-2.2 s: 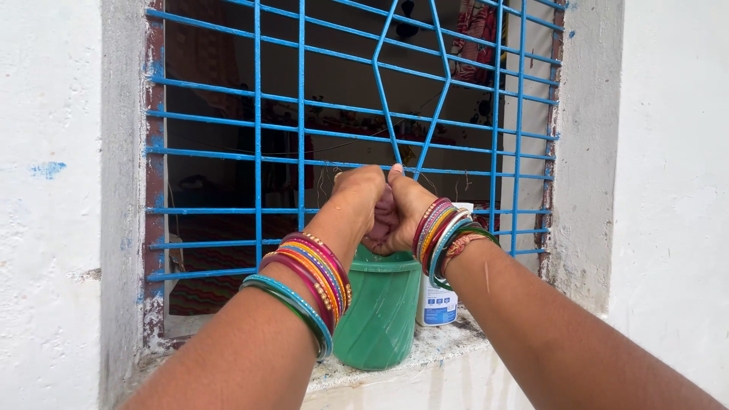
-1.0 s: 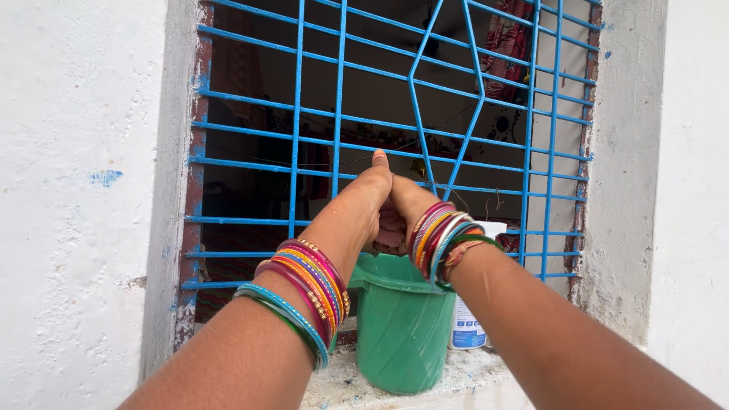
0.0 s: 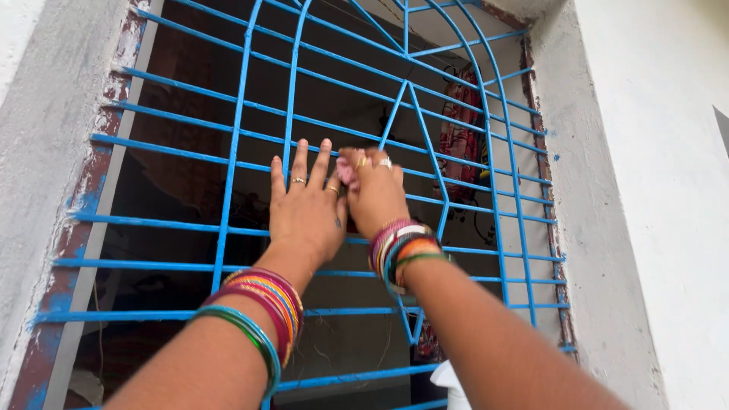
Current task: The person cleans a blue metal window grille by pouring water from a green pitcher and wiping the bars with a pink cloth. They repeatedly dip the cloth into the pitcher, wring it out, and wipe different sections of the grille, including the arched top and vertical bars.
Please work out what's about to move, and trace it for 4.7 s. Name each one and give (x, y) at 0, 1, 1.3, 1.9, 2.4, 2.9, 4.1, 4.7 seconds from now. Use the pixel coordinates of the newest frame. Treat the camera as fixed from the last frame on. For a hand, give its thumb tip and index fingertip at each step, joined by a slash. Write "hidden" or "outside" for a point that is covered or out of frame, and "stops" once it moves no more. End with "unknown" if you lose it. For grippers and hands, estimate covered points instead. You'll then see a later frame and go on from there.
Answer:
pink cloth: (347, 167) (352, 194) (355, 202) (344, 203) (327, 214) (301, 213) (258, 159) (218, 152)
left hand: (343, 198)/(340, 158) (329, 201)/(334, 155) (331, 204)/(336, 156) (333, 202)/(339, 157) (295, 187)/(299, 143) (245, 190)/(255, 141) (224, 179)/(224, 135) (168, 163)/(140, 107)
right hand: (354, 177)/(341, 149) (348, 207)/(351, 184) (353, 217)/(351, 194) (349, 212)/(354, 188) (331, 228)/(319, 207) (311, 238)/(308, 206) (264, 204)/(243, 132) (223, 198)/(195, 137)

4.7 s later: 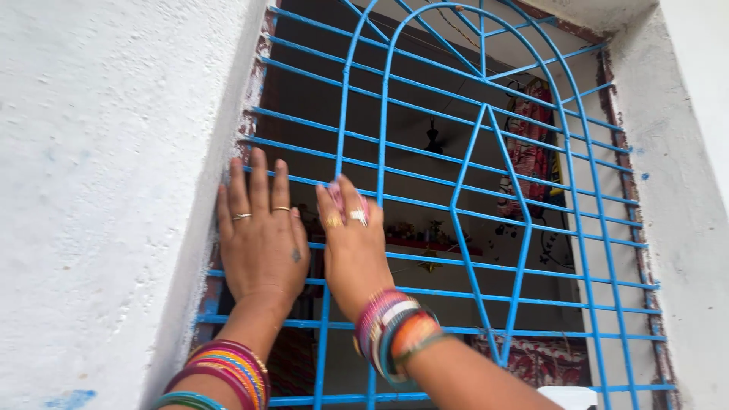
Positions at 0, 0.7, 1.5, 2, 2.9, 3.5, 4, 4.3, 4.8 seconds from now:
pink cloth: (339, 196) (329, 237) (343, 252) (332, 243) (329, 228) (378, 238) (369, 226) (370, 216) (373, 225)
left hand: (298, 206)/(279, 159) (302, 243)/(287, 198) (300, 287)/(288, 226) (310, 240)/(297, 192) (303, 263)/(304, 212) (298, 266)/(300, 215) (321, 267)/(326, 221) (321, 266)/(327, 222) (343, 264)/(335, 204)
right hand: (340, 237)/(323, 184) (339, 264)/(307, 239) (351, 296)/(313, 255) (334, 262)/(319, 234) (343, 255)/(320, 220) (386, 269)/(364, 219) (386, 257)/(357, 218) (384, 248)/(361, 204) (392, 259)/(363, 211)

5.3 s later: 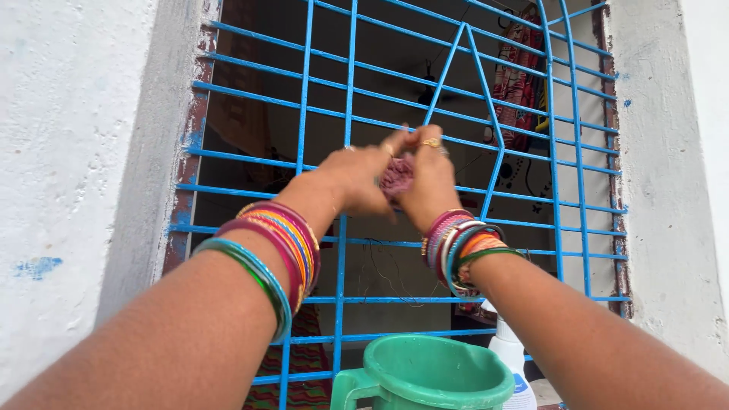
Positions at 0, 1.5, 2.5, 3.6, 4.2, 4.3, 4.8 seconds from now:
pink cloth: (396, 178) (427, 178) (416, 181) (443, 164) (452, 169) (453, 163) (443, 132)
left hand: (396, 213)/(411, 129) (407, 187)/(441, 170) (415, 200)/(416, 187) (443, 172)/(449, 163) (450, 166)/(449, 159) (449, 171)/(453, 157) (449, 146)/(437, 134)
right hand: (386, 180)/(413, 135) (411, 232)/(442, 172) (408, 230)/(434, 159) (413, 233)/(448, 178) (415, 234)/(451, 174) stops

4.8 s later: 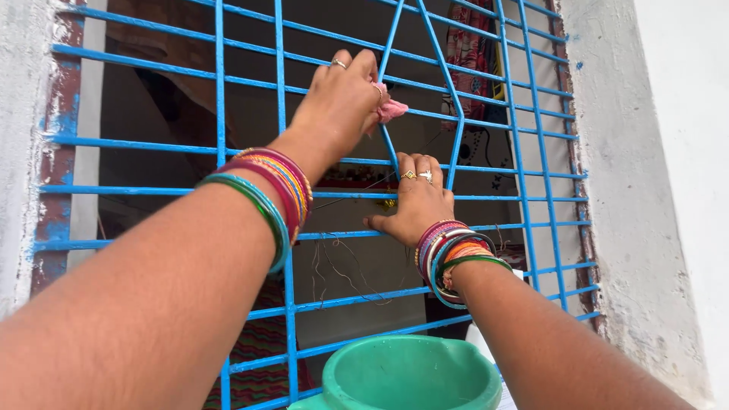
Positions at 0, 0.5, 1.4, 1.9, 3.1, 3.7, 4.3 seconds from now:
pink cloth: (386, 106) (405, 153) (386, 181) (384, 174) (362, 67) (375, 90) (308, 68)
left hand: (394, 122)/(380, 109) (401, 158)/(396, 149) (388, 185)/(387, 175) (388, 187)/(391, 173) (339, 93)/(344, 68) (355, 131)/(363, 102) (290, 95)/(292, 78)
right hand: (371, 227)/(402, 156) (371, 224)/(407, 152) (403, 203)/(400, 157) (403, 204)/(402, 163) (394, 211)/(407, 170) (401, 213)/(409, 168) (403, 217)/(409, 171)

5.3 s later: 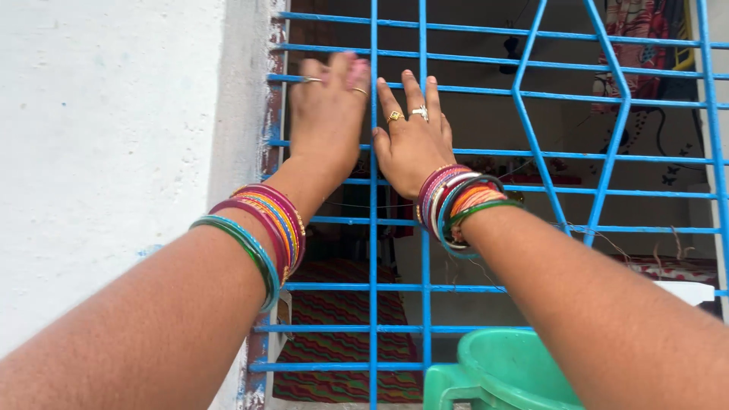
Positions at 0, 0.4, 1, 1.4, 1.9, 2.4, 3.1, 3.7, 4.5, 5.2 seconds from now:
pink cloth: (353, 74) (339, 71) (308, 81) (308, 107) (307, 141) (298, 103) (368, 135) (525, 327) hidden hidden
left hand: (345, 93)/(348, 72) (323, 115)/(328, 64) (305, 127)/(287, 92) (306, 144)/(292, 125) (303, 169)/(289, 143) (319, 129)/(323, 127) (374, 149)/(369, 113) (550, 329)/(517, 292) (507, 368)/(500, 341) (492, 356)/(482, 335)
right hand: (377, 131)/(382, 79) (373, 135)/(386, 93) (371, 165)/(396, 142) (372, 164)/(399, 141) (373, 163)/(401, 139) (371, 164)/(399, 141) (385, 211)/(402, 136) (481, 278)/(490, 277) (579, 405)/(560, 368) (576, 392)/(561, 366)

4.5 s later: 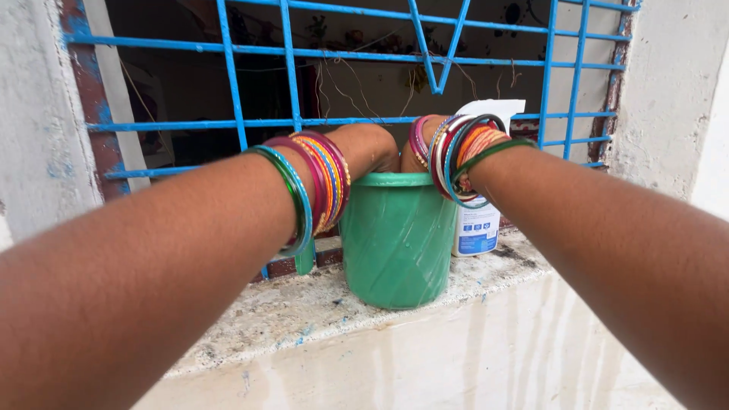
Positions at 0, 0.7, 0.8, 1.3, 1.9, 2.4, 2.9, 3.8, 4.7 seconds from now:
pink cloth: hidden hidden hidden hidden (371, 125) (382, 44) (399, 4) (384, 34) outside
left hand: (378, 189)/(375, 173) (367, 184)/(361, 170) (366, 185)/(360, 173) (367, 175)/(359, 165) (382, 111)/(374, 108) (397, 3)/(389, 11) outside outside outside
right hand: (423, 197)/(416, 179) (425, 192)/(419, 180) (428, 193)/(420, 181) (422, 197)/(414, 191) (372, 91)/(359, 100) (408, 21)/(360, 109) outside (354, 24)/outside outside

